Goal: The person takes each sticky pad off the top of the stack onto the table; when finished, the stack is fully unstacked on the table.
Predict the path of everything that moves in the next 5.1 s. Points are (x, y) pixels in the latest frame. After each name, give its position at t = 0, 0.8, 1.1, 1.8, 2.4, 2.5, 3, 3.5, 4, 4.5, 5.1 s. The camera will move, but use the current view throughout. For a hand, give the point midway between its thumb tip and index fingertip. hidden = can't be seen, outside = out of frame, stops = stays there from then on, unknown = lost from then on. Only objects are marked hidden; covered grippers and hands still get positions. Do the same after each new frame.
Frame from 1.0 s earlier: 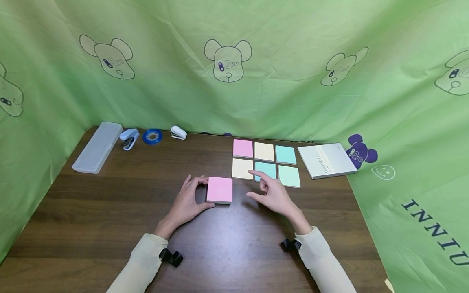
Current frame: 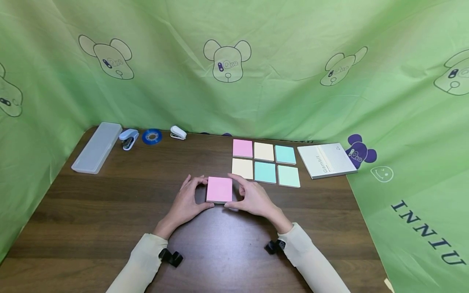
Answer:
pink sticky note pad: (219, 190) (222, 190) (225, 190) (232, 190) (241, 190) (243, 191) (247, 191) (245, 195) stops
right hand: (229, 191) (229, 192) (233, 193) (241, 194) (250, 194) (250, 194) (256, 194) (253, 198) stops

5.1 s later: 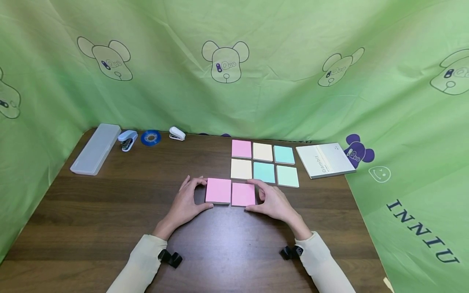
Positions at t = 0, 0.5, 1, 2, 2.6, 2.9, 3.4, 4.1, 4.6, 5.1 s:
pink sticky note pad: (218, 190) (218, 190) (218, 190) (218, 190) (221, 189) (223, 189) (233, 189) (245, 192) (255, 191) (264, 193)
right hand: (250, 196) (242, 194) (231, 193) (227, 193) (229, 193) (232, 192) (241, 194) (254, 196) (263, 196) (272, 198)

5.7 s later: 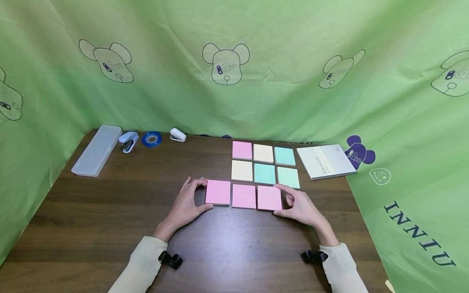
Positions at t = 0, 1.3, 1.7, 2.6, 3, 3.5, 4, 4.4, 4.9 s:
right hand: (278, 201) (277, 202) (275, 201) (266, 193) (257, 192) (246, 194) (235, 195) (230, 194) (227, 194)

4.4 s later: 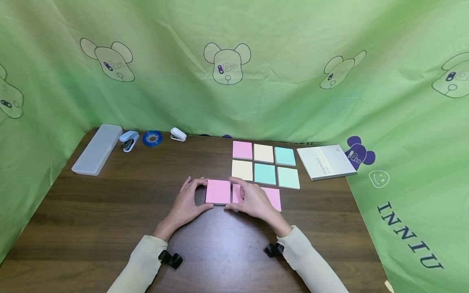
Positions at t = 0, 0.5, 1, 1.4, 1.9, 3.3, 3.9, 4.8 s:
pink sticky note pad: (218, 192) (218, 192) (219, 191) (220, 189) (224, 177) (218, 162) stops
right hand: (230, 194) (227, 194) (228, 193) (230, 191) (234, 180) (226, 163) stops

